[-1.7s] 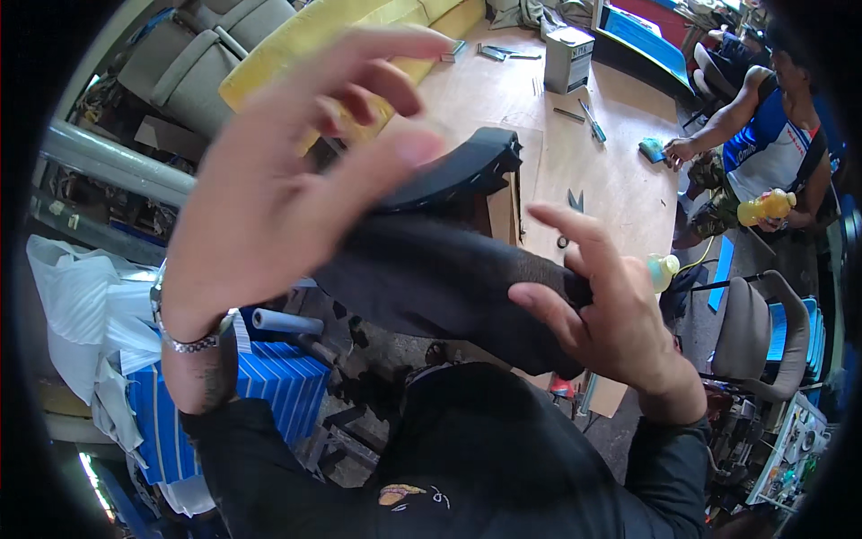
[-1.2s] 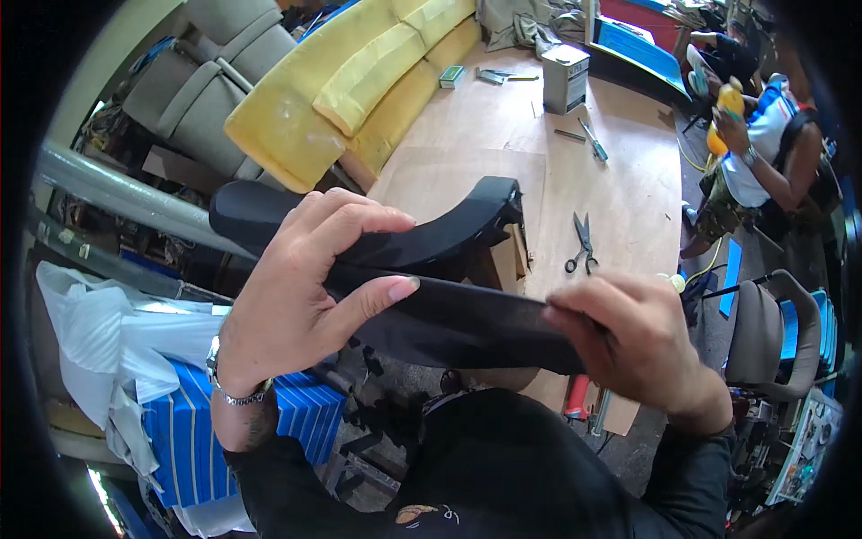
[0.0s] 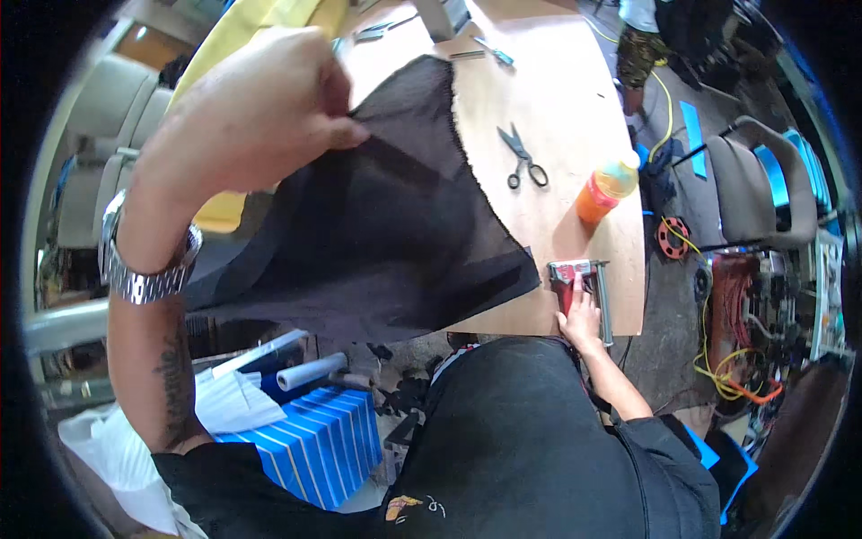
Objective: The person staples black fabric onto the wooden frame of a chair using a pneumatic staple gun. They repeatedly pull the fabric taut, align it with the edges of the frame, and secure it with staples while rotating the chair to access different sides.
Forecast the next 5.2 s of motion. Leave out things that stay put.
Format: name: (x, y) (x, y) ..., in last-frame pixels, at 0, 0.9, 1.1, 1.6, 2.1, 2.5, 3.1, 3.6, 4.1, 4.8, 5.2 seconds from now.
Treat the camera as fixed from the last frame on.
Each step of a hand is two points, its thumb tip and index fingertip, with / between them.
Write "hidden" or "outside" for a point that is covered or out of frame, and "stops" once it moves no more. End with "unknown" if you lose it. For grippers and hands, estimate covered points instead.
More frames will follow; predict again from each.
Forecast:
black fabric sheet: (377, 236) (324, 254) (321, 266) (313, 280) (291, 303) (257, 330) (242, 329) (225, 332) (244, 336) (397, 236) (313, 307)
wooden chair frame: (303, 229) (303, 229) (303, 229) (303, 229) (303, 229) (294, 226) (289, 236) (272, 243) (295, 262) (380, 224) (380, 246)
red pneumatic staple gun: (576, 290) (488, 243) (486, 241) (460, 299) (445, 340) (403, 377) (397, 366) (346, 364) (551, 353) (589, 302) (589, 302)
left hand: (353, 130)/(317, 118) (359, 123)/(319, 121) (362, 127)/(325, 121) (366, 125)/(336, 107) (376, 101)/(355, 97) (201, 317)/(200, 246) (212, 326)/(201, 234) (216, 330)/(194, 235) (204, 326)/(178, 255) (276, 265)/(242, 240) (148, 405)/(111, 369)
right hand: (558, 315)/(582, 272) (471, 295)/(463, 261) (463, 290)/(454, 255) (462, 324)/(445, 285) (403, 353)/(407, 321) (362, 367)/(373, 354) (353, 344)/(371, 326) (336, 351)/(333, 335) (532, 367)/(563, 350) (498, 301)/(506, 285) (497, 247)/(480, 245)

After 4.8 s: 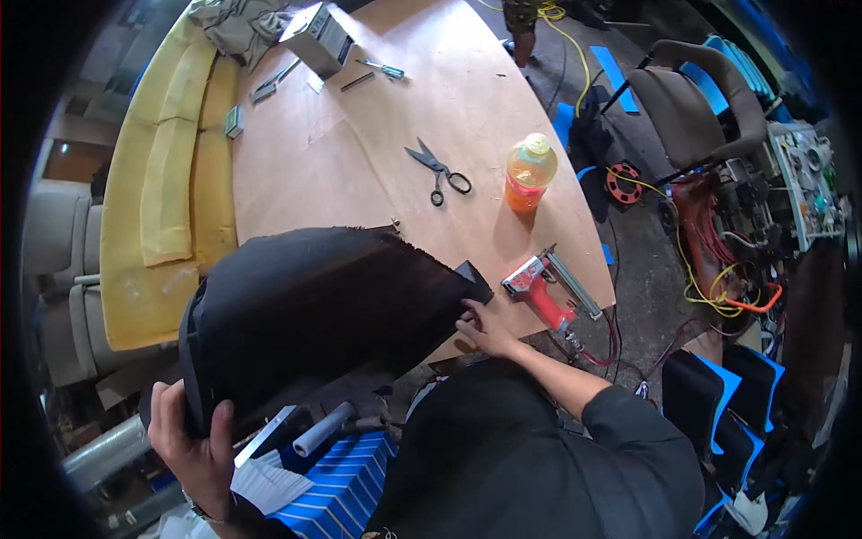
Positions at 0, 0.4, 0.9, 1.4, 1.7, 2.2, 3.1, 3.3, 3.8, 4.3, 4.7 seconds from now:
black fabric sheet: (330, 310) (281, 402) (328, 439) (296, 448) (244, 473) (256, 439) (252, 414) (257, 414) (270, 414) stops
wooden chair frame: (317, 296) (324, 319) (328, 276) (303, 288) (291, 309) (262, 327) (278, 301) (275, 296) (273, 305) (260, 293) (264, 288)
red pneumatic staple gun: (550, 292) (550, 292) (550, 292) (550, 292) (550, 292) (550, 292) (550, 292) (543, 287) (490, 267) (320, 288) (296, 281)
left hand: (223, 401)/(190, 389) (186, 531)/(146, 510) (228, 530)/(219, 538) (268, 497)/(255, 498) (208, 532)/(189, 519) (220, 431)/(192, 397) (255, 327)/(235, 323) (260, 331)/(242, 324) (256, 334)/(249, 323) (234, 317)/(236, 321) (236, 309)/(233, 315)
right hand: (460, 322)/(464, 302) (440, 271)/(425, 273) (433, 417)/(434, 296) (236, 393)/(240, 372) (182, 392)/(232, 371) (272, 317)/(304, 303) (457, 255)/(476, 223) (529, 310)/(543, 271) (487, 308)/(486, 292) (354, 335)/(353, 332) (338, 328)/(322, 312)

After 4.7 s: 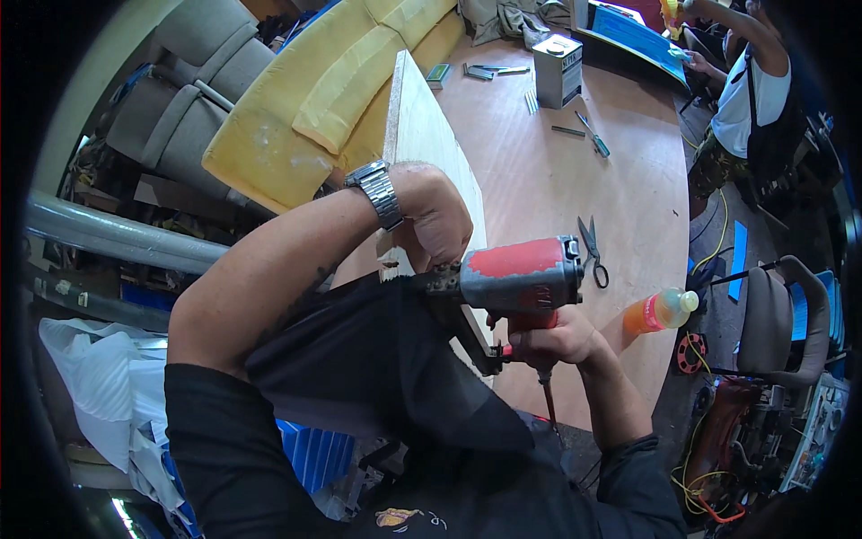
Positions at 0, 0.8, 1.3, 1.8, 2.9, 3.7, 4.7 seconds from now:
black fabric sheet: (377, 364) (321, 391) (308, 405) (318, 411) (319, 392) (311, 388) (272, 390)
wooden chair frame: (424, 249) (361, 316) (311, 314) (323, 310) (317, 289) (314, 290) (271, 311)
red pneumatic staple gun: (512, 286) (512, 380) outside (373, 519) (234, 382) (200, 356) (220, 353)
left hand: (418, 258)/(412, 260) (298, 376)/(284, 341) (295, 385)/(293, 368) (311, 381)/(306, 362) (309, 350)/(306, 345) (316, 338)/(304, 338) (267, 353)/(266, 356)
right hand: (511, 342)/(493, 318) (609, 370)/(604, 363) outside (487, 532)/(511, 515) (422, 436)/(454, 384) (353, 416)/(349, 365) (299, 421)/(303, 373)

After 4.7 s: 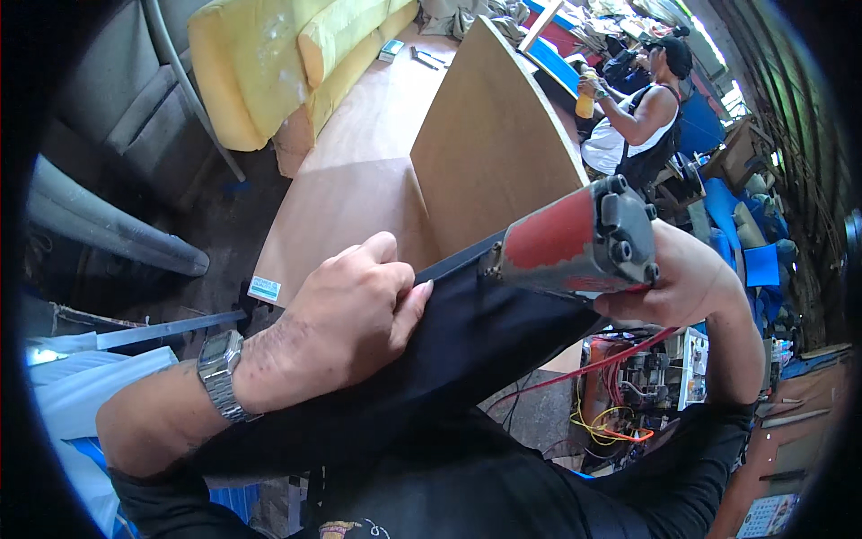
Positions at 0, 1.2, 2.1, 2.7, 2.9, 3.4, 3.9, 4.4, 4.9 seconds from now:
black fabric sheet: (438, 350) (375, 390) (395, 372) (376, 374) (369, 377) (343, 394) (333, 394) (328, 391) (309, 413)
wooden chair frame: (478, 216) (441, 236) (454, 230) (441, 228) (436, 228) (410, 236) (398, 227) (385, 214) (327, 217)
red pneumatic staple gun: (572, 247) (561, 258) (562, 251) (569, 248) (532, 270) (475, 297) (483, 261) (471, 274) (375, 294)
left hand: (425, 290)/(391, 302) (314, 372)/(284, 373) (336, 392)/(306, 399) (313, 344)/(299, 359) (318, 343)/(294, 366) (315, 355)/(287, 358) (281, 386)/(258, 380) (269, 364)/(250, 386) (274, 374)/(257, 376)
right hand: (615, 315)/(591, 272) (605, 328)/(569, 262) (601, 320)/(568, 256) (604, 327)/(581, 278) (578, 339)/(547, 289) (530, 347)/(507, 318) (540, 329)/(513, 291) (529, 342)/(501, 301) (457, 356)/(419, 312)

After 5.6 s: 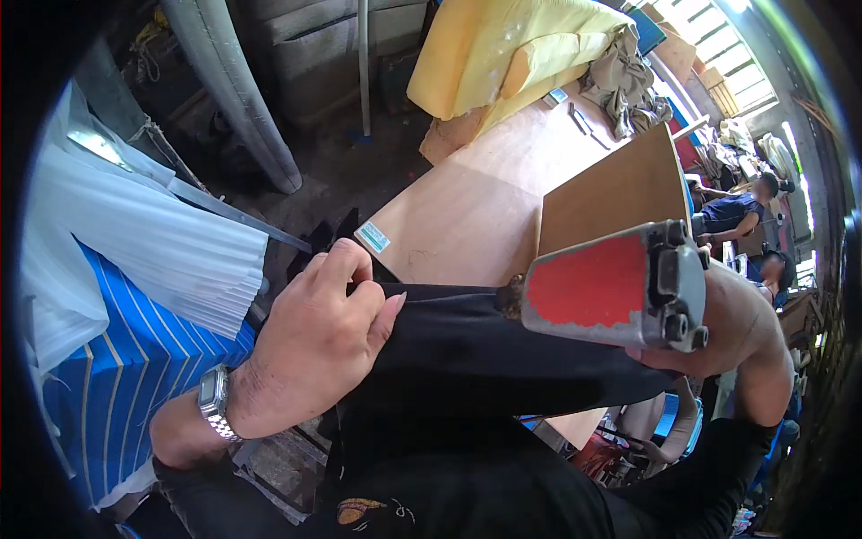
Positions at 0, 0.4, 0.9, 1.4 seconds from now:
black fabric sheet: (465, 357) (450, 370) (419, 364) (380, 383)
wooden chair frame: (593, 216) (593, 208) (554, 183) (530, 176)
red pneumatic staple gun: (609, 290) (554, 293) (554, 268) (480, 287)
left hand: (393, 307)/(365, 311) (403, 301)/(369, 304) (343, 324)/(316, 324) (336, 302)/(305, 292)
right hand: (644, 364)/(626, 315) (601, 355)/(591, 318) (606, 361)/(578, 296) (544, 371)/(514, 307)

